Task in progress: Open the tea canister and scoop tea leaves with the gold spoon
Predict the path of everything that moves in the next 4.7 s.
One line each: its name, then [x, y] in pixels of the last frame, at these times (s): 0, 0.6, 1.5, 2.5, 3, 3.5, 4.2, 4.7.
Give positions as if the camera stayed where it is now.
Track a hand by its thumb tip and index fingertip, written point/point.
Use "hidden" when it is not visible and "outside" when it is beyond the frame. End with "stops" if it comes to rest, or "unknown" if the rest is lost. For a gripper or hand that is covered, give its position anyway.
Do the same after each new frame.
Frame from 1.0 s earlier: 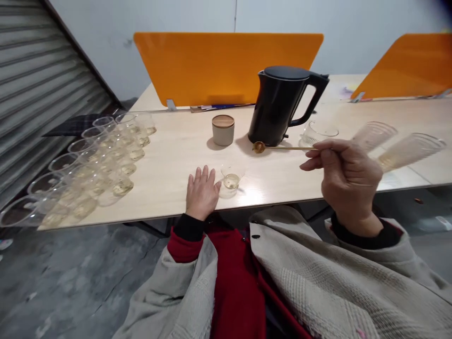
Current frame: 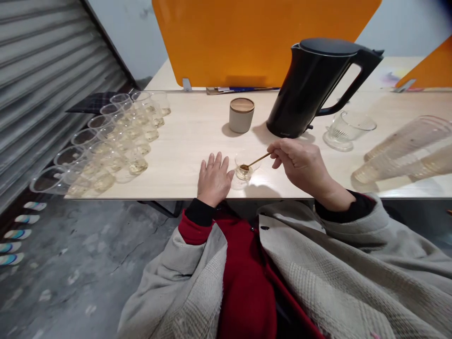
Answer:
gold spoon: [259, 159] [262, 157] [260, 160] [389, 104] [365, 118] [352, 125] [357, 126] [357, 126]
right hand: [277, 149]/[268, 155] [278, 149]/[269, 155] [278, 150]/[270, 156] [449, 110]/[433, 101] unknown

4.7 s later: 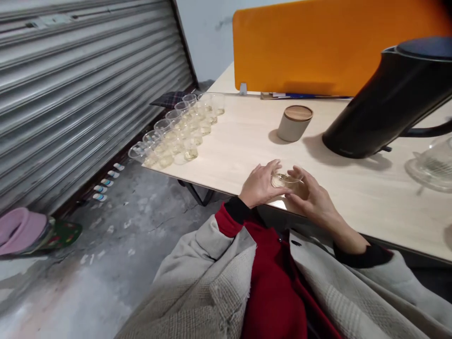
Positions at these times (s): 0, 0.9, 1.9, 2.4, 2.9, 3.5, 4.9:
clear plastic cup with tea: [285, 181] [174, 168] [173, 166] [171, 167] [173, 163] stops
left hand: [291, 191]/[283, 162] [183, 169]/[166, 164] [185, 167]/[166, 162] [185, 167]/[165, 163] [233, 189]/[223, 171] [294, 167]/[294, 161] [274, 161]/[274, 158]
right hand: [284, 192]/[291, 166] [286, 194]/[287, 174] [285, 194]/[285, 177] [285, 194]/[283, 178] [401, 207]/[403, 189] outside outside

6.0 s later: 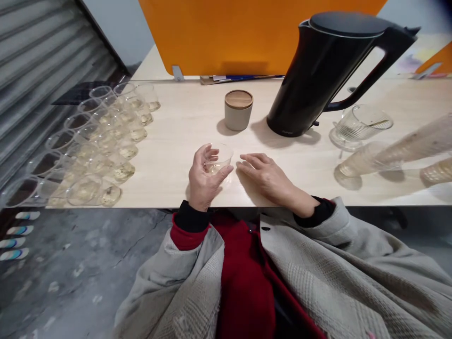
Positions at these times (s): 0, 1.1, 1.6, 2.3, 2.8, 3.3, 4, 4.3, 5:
empty clear plastic cup: [218, 161] [224, 164] [225, 164] [233, 165] [235, 163] [235, 158] [241, 158] stops
grey ceramic tea canister: [238, 113] [238, 113] [238, 113] [238, 113] [238, 113] [238, 113] [239, 115] [247, 118] [280, 166]
round wooden canister lid: [239, 99] [239, 99] [239, 99] [239, 99] [239, 99] [239, 99] [240, 101] [249, 104] [288, 155]
left hand: [233, 167]/[212, 145] [239, 171]/[218, 147] [240, 171]/[219, 147] [250, 173]/[235, 148] [248, 171]/[235, 149] [246, 169]/[231, 146] [250, 172]/[234, 149] [251, 173]/[235, 145] [284, 203]/[270, 166]
right hand: [248, 172]/[237, 167] [246, 162]/[246, 165] [246, 162]/[246, 165] [240, 147]/[244, 153] [241, 155]/[243, 161] [244, 116]/[246, 94] [230, 111]/[237, 91] [239, 115]/[247, 88] [273, 165]/[282, 135]

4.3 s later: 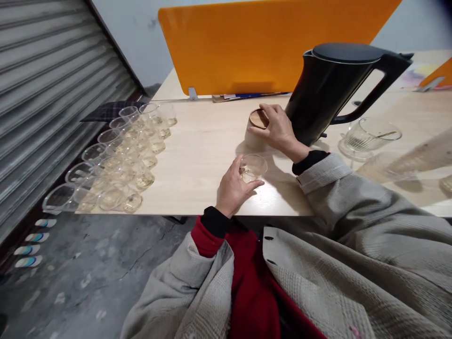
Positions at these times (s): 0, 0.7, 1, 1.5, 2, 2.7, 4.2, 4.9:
gold spoon: [381, 137] [381, 137] [381, 137] [381, 137] [381, 137] [381, 137] [287, 192] [274, 194]
grey ceramic tea canister: [258, 131] [294, 176] [290, 185] [289, 191] [261, 203] [250, 197] [256, 199] [256, 199]
round wooden canister lid: [260, 119] [300, 164] [299, 175] [299, 182] [315, 176] [303, 179] stops
left hand: [263, 182]/[247, 155] [299, 211]/[284, 175] [307, 198]/[285, 160] [304, 205]/[288, 167] [276, 218]/[250, 184] [265, 210]/[240, 179] [273, 217]/[244, 180] [272, 217]/[243, 180]
right hand: [250, 129]/[257, 105] [286, 174]/[293, 146] [283, 187]/[291, 156] [286, 188]/[288, 161] [301, 181]/[303, 157] [356, 156]/[372, 137] [352, 206]/[331, 199] [301, 198]/[285, 196]

